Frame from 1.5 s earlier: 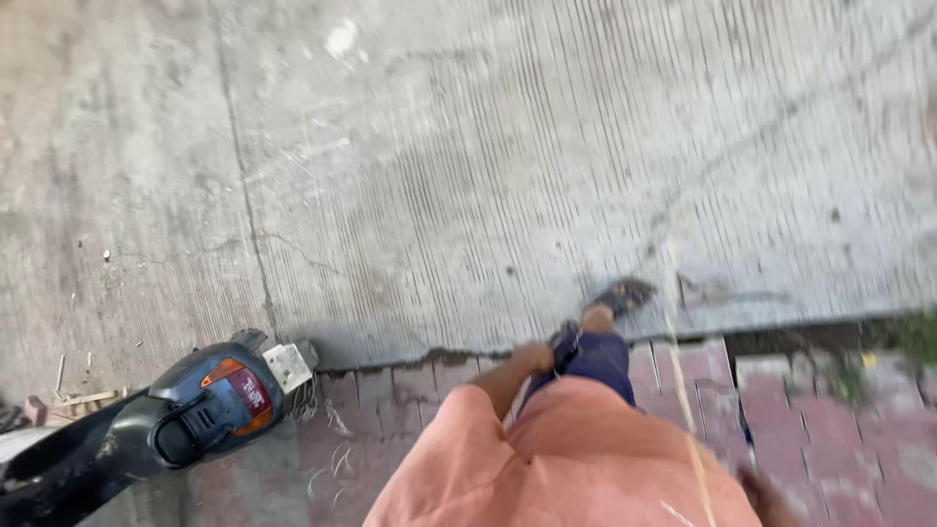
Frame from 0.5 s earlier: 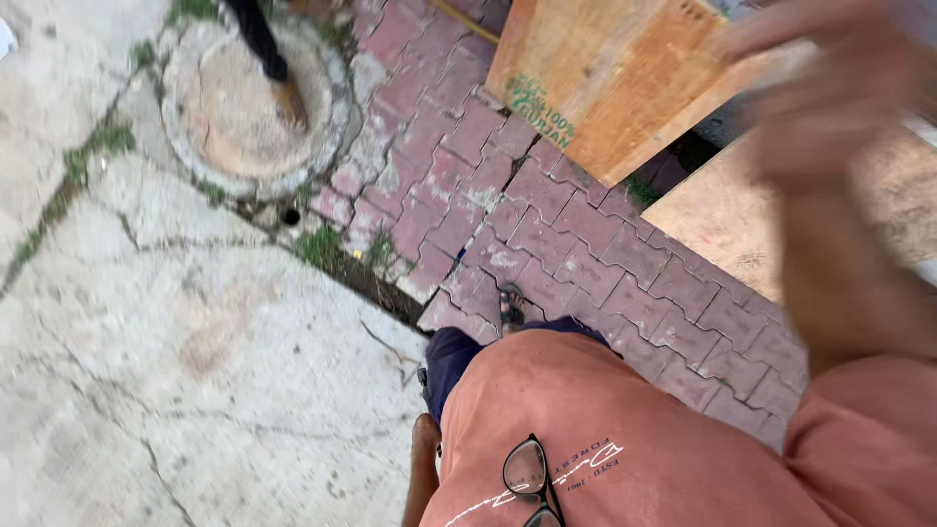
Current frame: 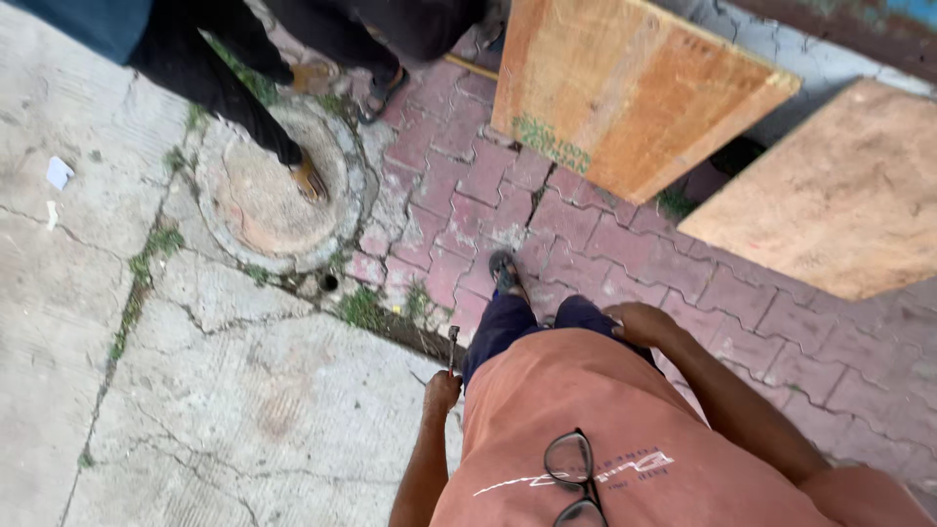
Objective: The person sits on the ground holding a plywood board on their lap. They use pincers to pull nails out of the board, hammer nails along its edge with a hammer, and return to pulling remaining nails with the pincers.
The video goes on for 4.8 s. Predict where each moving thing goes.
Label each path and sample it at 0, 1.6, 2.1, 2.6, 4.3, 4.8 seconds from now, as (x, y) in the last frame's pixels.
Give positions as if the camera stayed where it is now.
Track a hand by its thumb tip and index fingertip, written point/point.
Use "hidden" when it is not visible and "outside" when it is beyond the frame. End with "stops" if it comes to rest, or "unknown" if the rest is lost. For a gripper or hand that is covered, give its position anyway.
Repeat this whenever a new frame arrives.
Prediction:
red-handled pincers: (452, 356) outside outside outside outside outside
left hand: (463, 368)/(455, 376) outside outside outside outside outside

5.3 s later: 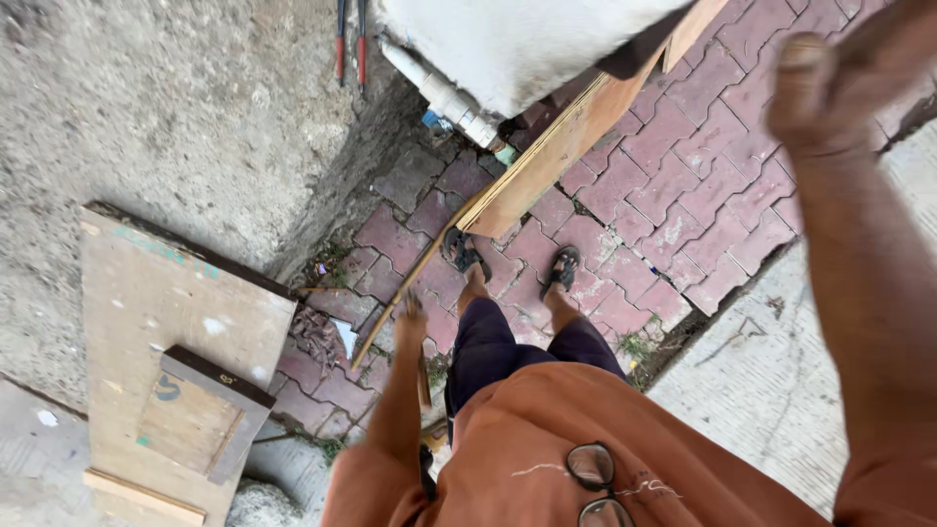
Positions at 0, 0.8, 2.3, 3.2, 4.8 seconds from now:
plywood board with green stamp: (571, 135) (566, 173) (708, 303) (651, 369) (705, 342)
wooden-handled hammer: (422, 366) (495, 408) (499, 347) (475, 281) hidden
left hand: (431, 296)/(418, 301) (523, 386)/(515, 392) (532, 339)/(521, 342) (514, 289)/(504, 275) (785, 293)/(790, 272)

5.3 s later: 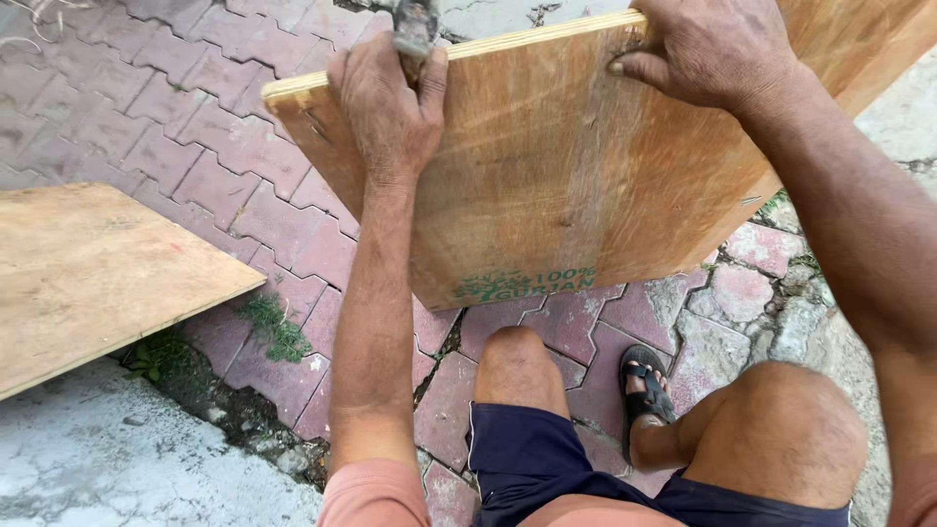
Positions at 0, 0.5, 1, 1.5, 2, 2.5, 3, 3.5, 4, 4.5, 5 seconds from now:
plywood board with green stamp: (564, 154) (558, 172) (546, 176) (544, 184) (566, 191) (592, 198) (601, 197) (604, 190) (613, 200) (611, 190) (615, 186)
wooden-handled hammer: (413, 44) (419, 65) (451, 261) (479, 297) (494, 231) (506, 155) (499, 189) (497, 193) (569, 237) (456, 162) (435, 188)
left hand: (444, 46)/(413, 58) (444, 67)/(415, 66) (473, 240)/(462, 235) (494, 286)/(493, 281) (483, 262)/(486, 232) (486, 186)/(480, 139) (489, 211)/(482, 165) (488, 220)/(477, 174) (553, 257)/(546, 207) (460, 201)/(440, 141) (465, 219)/(461, 190)
right hand: (614, 75)/(655, 27) (622, 73)/(667, 32) (633, 85)/(662, 49) (630, 109)/(666, 89) unknown

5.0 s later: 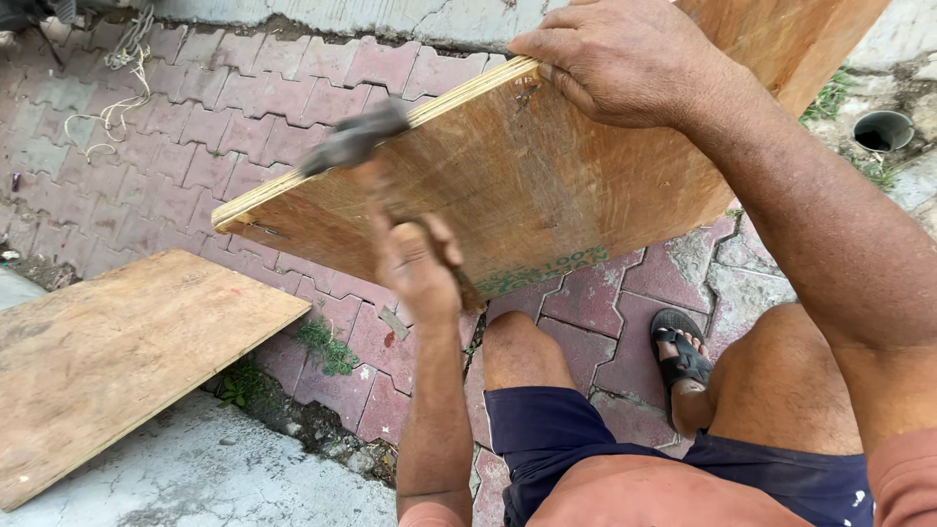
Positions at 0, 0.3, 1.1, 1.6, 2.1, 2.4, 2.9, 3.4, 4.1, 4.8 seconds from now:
plywood board with green stamp: (549, 164) (547, 167) (552, 157) (554, 157) (553, 159) (548, 161) (554, 155) (559, 157) (554, 150) (560, 149)
wooden-handled hammer: (388, 202) (398, 213) (506, 218) (559, 211) (540, 245) (602, 229) (621, 254) (545, 219) (582, 229) (569, 237)
left hand: (415, 223)/(415, 198) (424, 237)/(417, 205) (524, 227)/(512, 199) (553, 222)/(545, 197) (547, 239)/(540, 208) (581, 228)/(589, 205) (623, 270)/(629, 237) (549, 235)/(547, 216) (586, 222)/(568, 205) (575, 244)/(552, 213)
right hand: (551, 77)/(521, 45) (552, 69)/(529, 40) (555, 69)/(532, 40) (562, 56)/(535, 31) (570, 51)/(546, 31) (575, 46)/(546, 29) (573, 46)/(542, 30) (565, 48)/(550, 31) (569, 43)/(552, 27) (565, 59)/(551, 36)

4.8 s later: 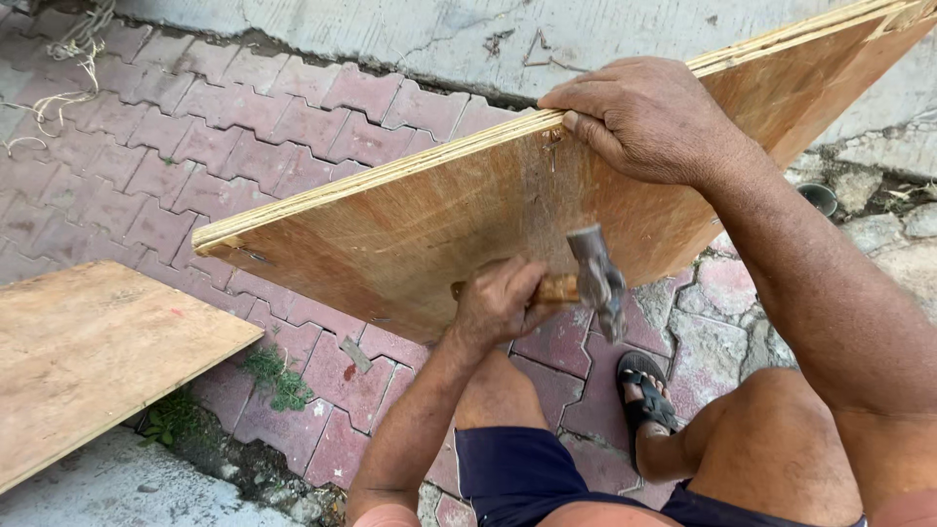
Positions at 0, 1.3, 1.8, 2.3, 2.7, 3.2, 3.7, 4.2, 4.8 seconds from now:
plywood board with green stamp: (556, 205) (555, 210) (554, 215) (564, 202) (584, 212) (583, 219) (593, 219) (592, 226) (596, 233)
wooden-handled hammer: (556, 288) (570, 309) (574, 309) (473, 309) (438, 225) (433, 237) (451, 244) (460, 261) (449, 286)
left hand: (561, 296)/(540, 264) (588, 290)/(577, 278) (587, 286)/(583, 280) (475, 319)/(451, 284) (445, 251)/(420, 218) (442, 264)/(429, 256) (443, 264)/(436, 237) (466, 277)/(447, 268) (442, 282)/(419, 262)
right hand: (567, 123)/(554, 101) (580, 127)/(554, 99) (579, 126)/(555, 96) (578, 95)/(602, 94) (574, 108)/(606, 117) (579, 115)/(612, 124) (576, 118)/(609, 128) (570, 129)/(604, 138) (581, 133)/(612, 141)

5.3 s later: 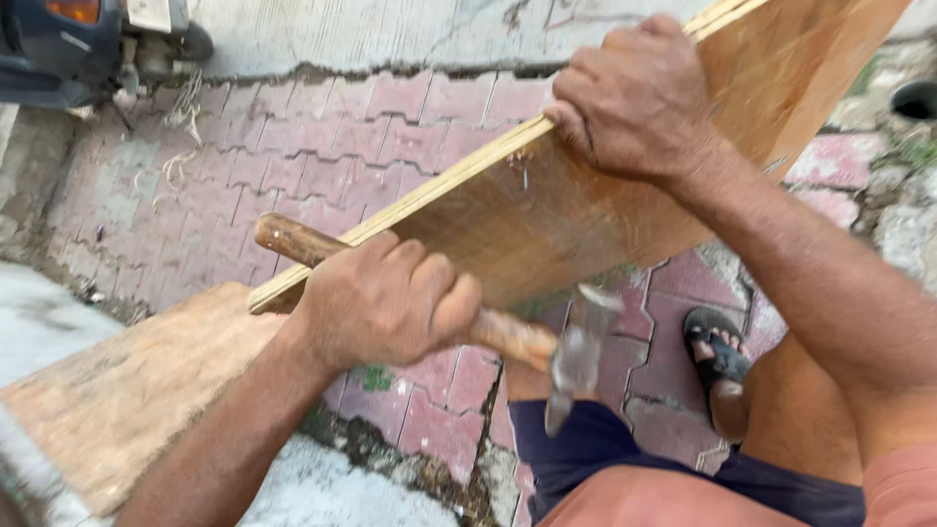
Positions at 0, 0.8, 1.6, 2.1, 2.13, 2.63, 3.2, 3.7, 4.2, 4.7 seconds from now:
plywood board with green stamp: (586, 198) (580, 191) (586, 196) (583, 193) (582, 194) (582, 193) (576, 188) (577, 190) (575, 187) (573, 184)
wooden-handled hammer: (476, 322) (406, 247) (380, 274) (460, 293) (484, 281) (495, 276) (501, 260) (484, 231) (397, 316) (418, 293)
left hand: (470, 287)/(442, 281) (402, 265)/(447, 251) (388, 299)/(432, 273) (449, 293)/(489, 272) (470, 281)/(513, 266) (489, 297)/(523, 274) (509, 285)/(517, 250) (496, 279)/(506, 249) (473, 340)/(484, 290) (464, 340)/(492, 289)
right hand: (548, 110)/(587, 106) (559, 93)/(595, 94) (558, 90)/(591, 92) (561, 91)/(597, 93) (562, 93)/(597, 93) (568, 95)/(600, 88) (575, 68)/(593, 61) (554, 62)/(564, 65) unknown

